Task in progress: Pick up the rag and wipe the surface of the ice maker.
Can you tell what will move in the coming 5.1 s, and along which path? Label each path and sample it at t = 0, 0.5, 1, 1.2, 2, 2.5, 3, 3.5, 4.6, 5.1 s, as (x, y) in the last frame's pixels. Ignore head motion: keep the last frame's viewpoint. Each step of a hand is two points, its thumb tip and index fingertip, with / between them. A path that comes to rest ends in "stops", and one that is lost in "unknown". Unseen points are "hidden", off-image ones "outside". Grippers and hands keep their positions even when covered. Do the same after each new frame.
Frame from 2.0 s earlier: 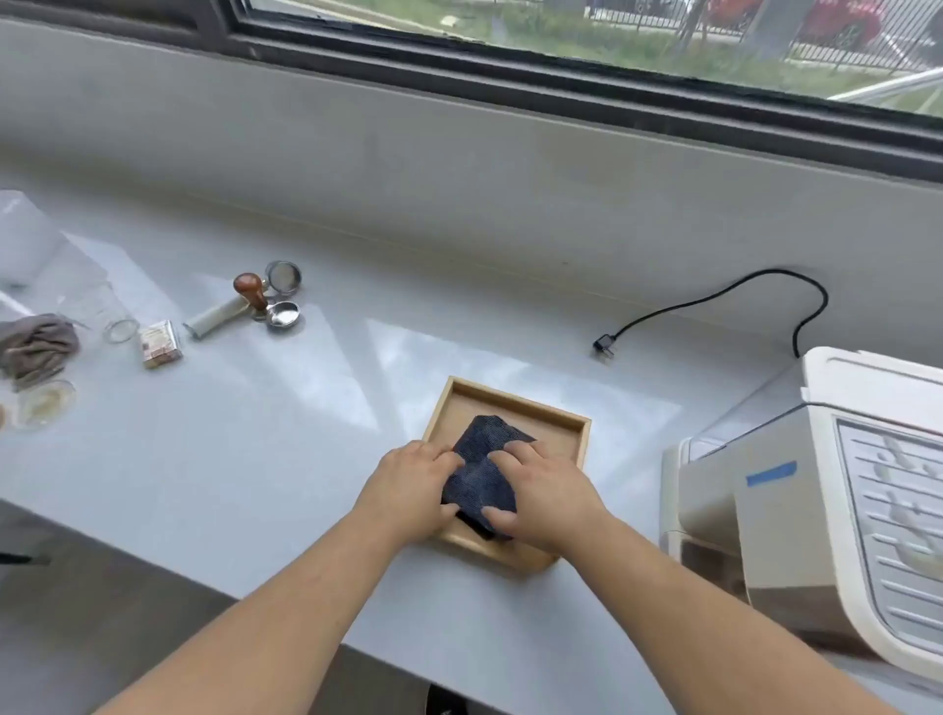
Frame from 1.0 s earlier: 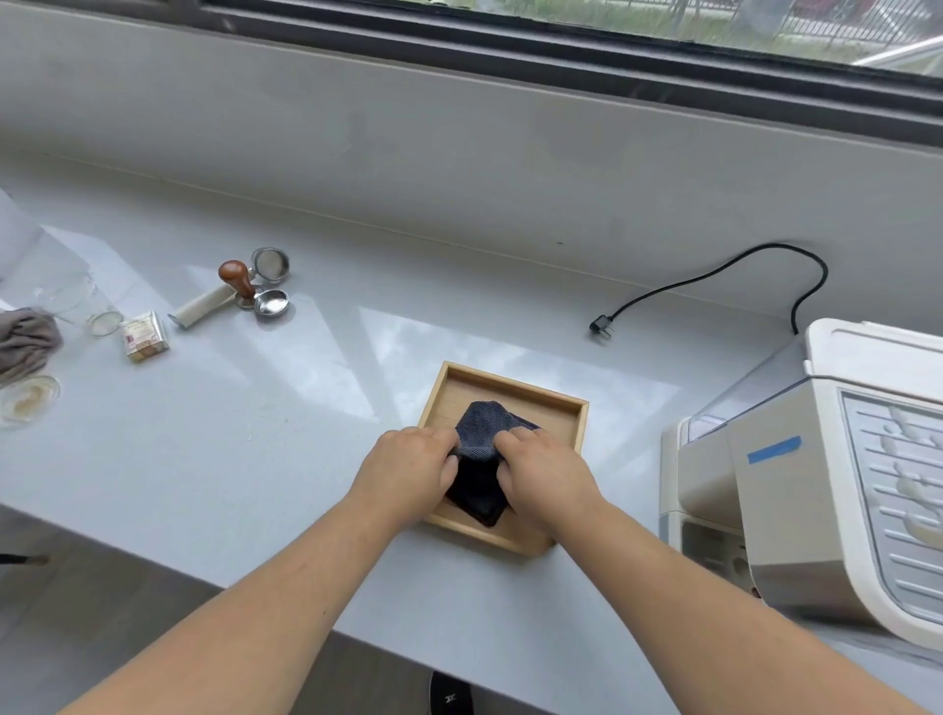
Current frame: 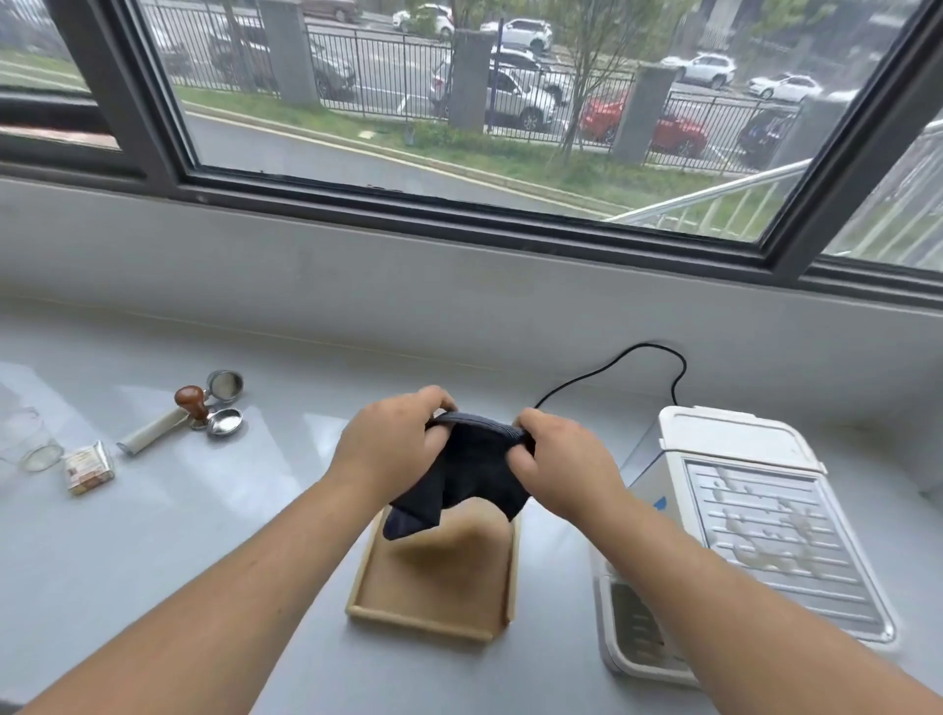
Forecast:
dark blue rag: (464, 469) (565, 396) (768, 327) (836, 324) (731, 424) (737, 443) (768, 504) (823, 496) (752, 459) (775, 540)
left hand: (433, 424)/(448, 411) (579, 300)/(597, 297) (787, 352)/(758, 281) (730, 432)/(708, 354) (688, 461)/(689, 425) (681, 469)/(686, 425) (695, 462)/(691, 422) (678, 458)/(683, 422) (694, 478)/(689, 441) (687, 460)/(685, 429)
right hand: (527, 452)/(536, 454) (582, 366)/(592, 362) (818, 290)/(799, 275) (905, 288)/(886, 276) (748, 444)/(735, 451) (731, 497)/(705, 478) (796, 638)/(741, 575) (844, 593)/(804, 528) (733, 544)/(697, 501) outside/(795, 666)

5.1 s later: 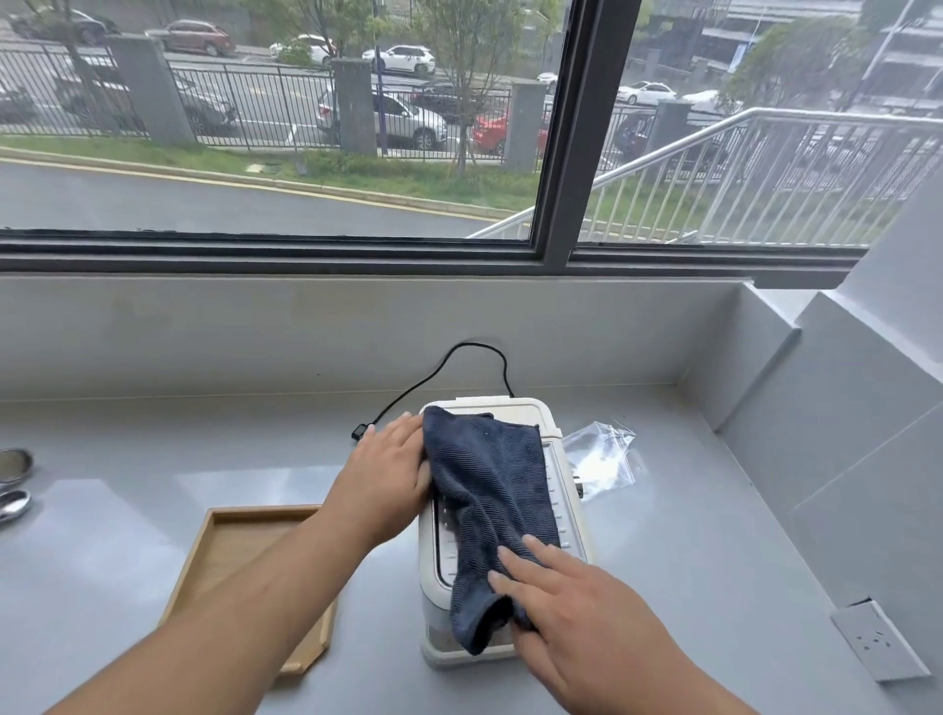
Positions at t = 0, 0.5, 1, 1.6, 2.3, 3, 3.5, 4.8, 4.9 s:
dark blue rag: (491, 509) (540, 426) (534, 406) (574, 439) (612, 531) (473, 606) (432, 569) (424, 423) (421, 420)
left hand: (430, 450)/(440, 421) (493, 460)/(452, 413) (513, 497)/(503, 446) (517, 495)/(502, 449) (517, 494)/(502, 451) (469, 547)/(455, 549) (375, 548)/(386, 539) (414, 414)/(408, 395) (422, 415)/(423, 400)
right hand: (527, 691)/(501, 620) (555, 491)/(558, 503) (551, 414)/(549, 399) (588, 463)/(577, 465) (618, 566)/(601, 565) (445, 647)/(470, 667) (376, 608)/(361, 591) (462, 536)/(466, 498) (463, 534)/(469, 500)

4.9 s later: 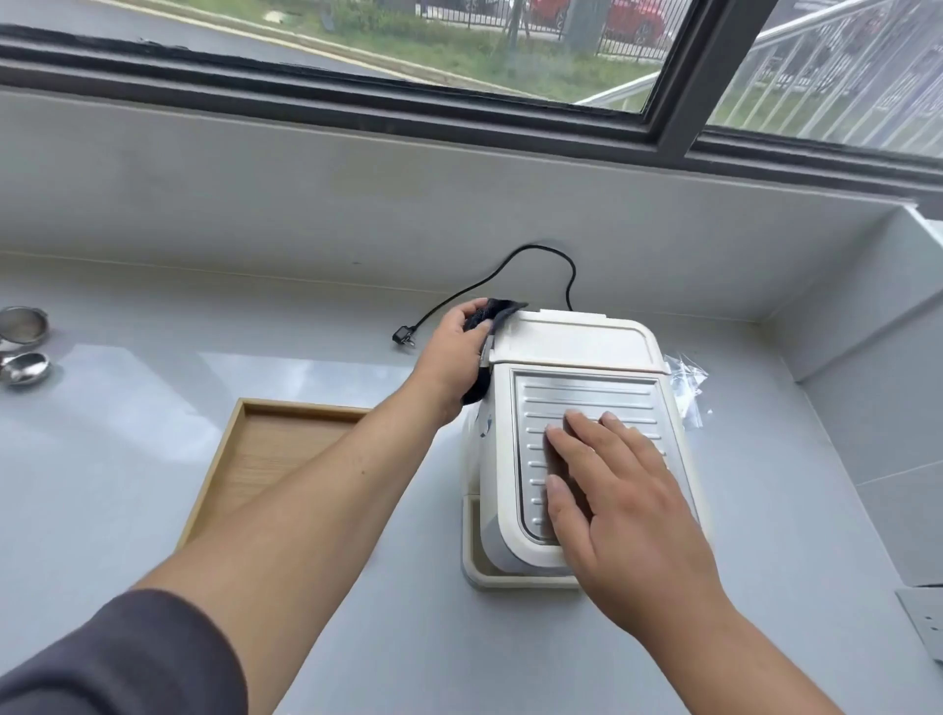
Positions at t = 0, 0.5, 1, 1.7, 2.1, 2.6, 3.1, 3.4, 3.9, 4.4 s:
dark blue rag: (488, 330) (474, 383) (463, 420) (453, 545) (467, 568) (491, 574) (598, 574) (633, 566) (588, 589) (599, 570)
left hand: (492, 325)/(492, 306) (472, 378)/(478, 368) (449, 443)/(452, 436) (468, 577)/(438, 584) (493, 601)/(456, 621) (519, 611)/(501, 638) (668, 670)/(647, 641) (759, 645)/(763, 617) (682, 463)/(630, 393) (674, 462)/(630, 393)
right hand: (557, 481)/(556, 437) (559, 482)/(556, 435) (556, 482)/(555, 433) (562, 481)/(562, 433) (555, 676)/(537, 656) (530, 599)/(513, 606) (602, 610)/(606, 617) (644, 591)/(623, 590) (636, 546)/(628, 546) (618, 522)/(610, 503)

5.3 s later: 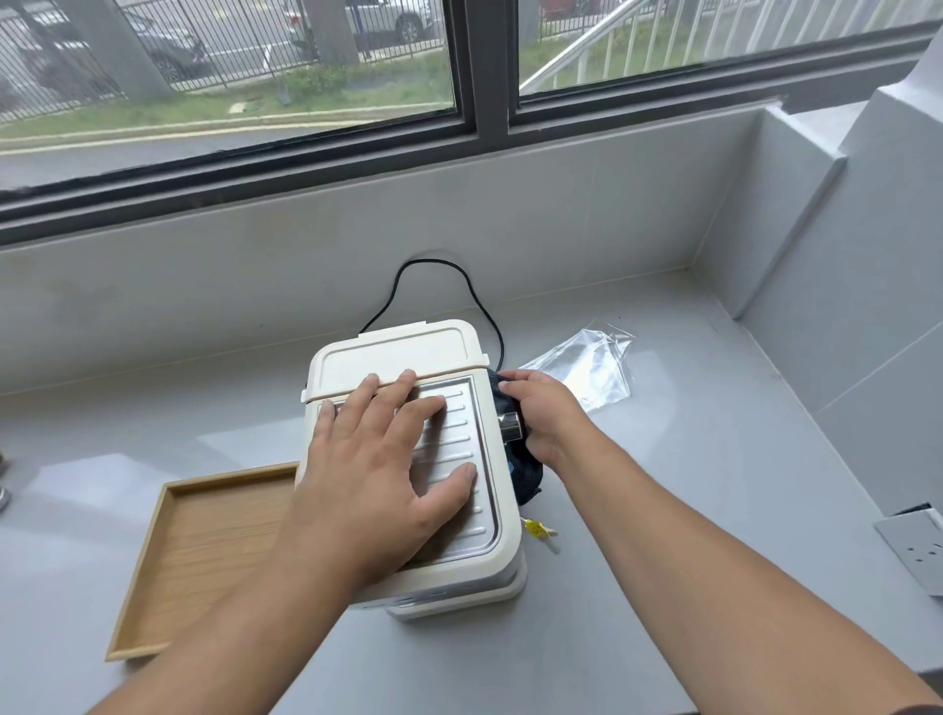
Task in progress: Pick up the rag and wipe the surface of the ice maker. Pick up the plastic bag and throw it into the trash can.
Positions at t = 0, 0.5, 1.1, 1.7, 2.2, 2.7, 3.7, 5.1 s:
dark blue rag: (520, 450) (513, 367) (407, 388) (429, 410) (418, 407) stops
clear plastic bag: (586, 369) (586, 369) (586, 369) (586, 369) (586, 369) (586, 369) (586, 369) (753, 360)
left hand: (468, 464)/(441, 397) (468, 463)/(440, 395) (378, 451)/(356, 425) (302, 457)/(350, 450) (309, 372)/(359, 331) (524, 393)/(521, 317) (620, 418)/(602, 380) (651, 356)/(652, 367)
right hand: (500, 393)/(495, 381) (506, 346)/(497, 323) (403, 388)/(380, 377) (340, 506)/(341, 506) (427, 412)/(430, 379) (557, 393)/(578, 331) (632, 392)/(639, 362) (886, 432)/(847, 384)

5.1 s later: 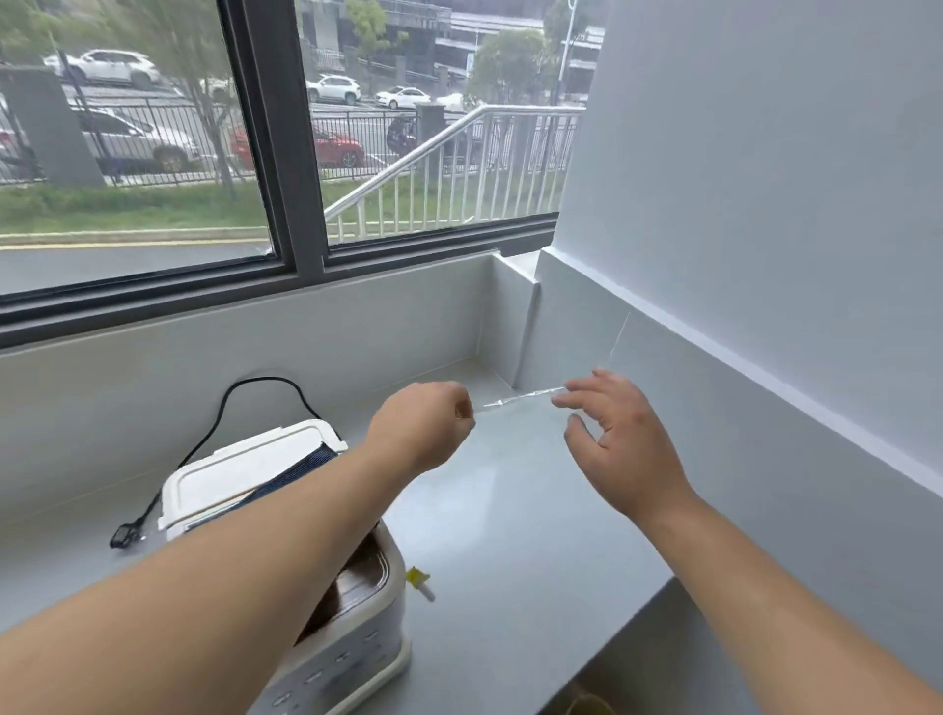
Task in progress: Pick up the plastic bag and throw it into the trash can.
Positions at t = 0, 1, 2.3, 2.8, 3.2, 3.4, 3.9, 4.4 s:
clear plastic bag: (516, 400) (669, 568) (733, 578) (727, 647) (705, 694) (695, 712) outside outside
left hand: (463, 411)/(465, 418) (638, 479)/(637, 485) (659, 523)/(678, 525) (694, 564)/(723, 552) (720, 624)/(735, 610) (676, 648)/(672, 609) (621, 678)/(618, 620) (617, 669)/(615, 617)
right hand: (577, 419)/(556, 400) (739, 565)/(726, 550) (820, 623)/(828, 613) (861, 650)/(836, 634) (738, 677)/(768, 706) (734, 696)/(753, 713) outside/(708, 650) outside

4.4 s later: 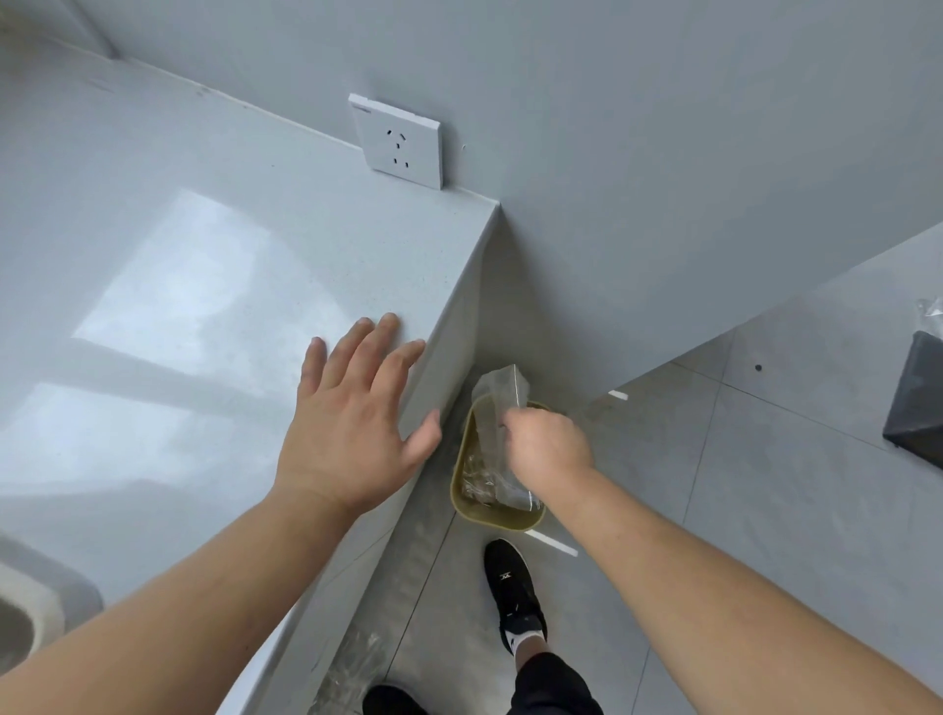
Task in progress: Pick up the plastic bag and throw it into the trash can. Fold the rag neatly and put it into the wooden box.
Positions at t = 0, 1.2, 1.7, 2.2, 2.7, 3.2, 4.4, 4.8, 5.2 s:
clear plastic bag: (500, 438) (490, 442) (487, 471) (487, 471) (487, 471) hidden hidden hidden hidden
left hand: (430, 410)/(408, 347) (431, 412)/(409, 348) (432, 412)/(410, 348) (411, 407)/(381, 330) (14, 376)/outside unknown
right hand: (530, 438)/(514, 435) (465, 476)/(495, 430) (476, 466)/(501, 438) (459, 437)/(484, 377) (80, 333)/(196, 161) unknown

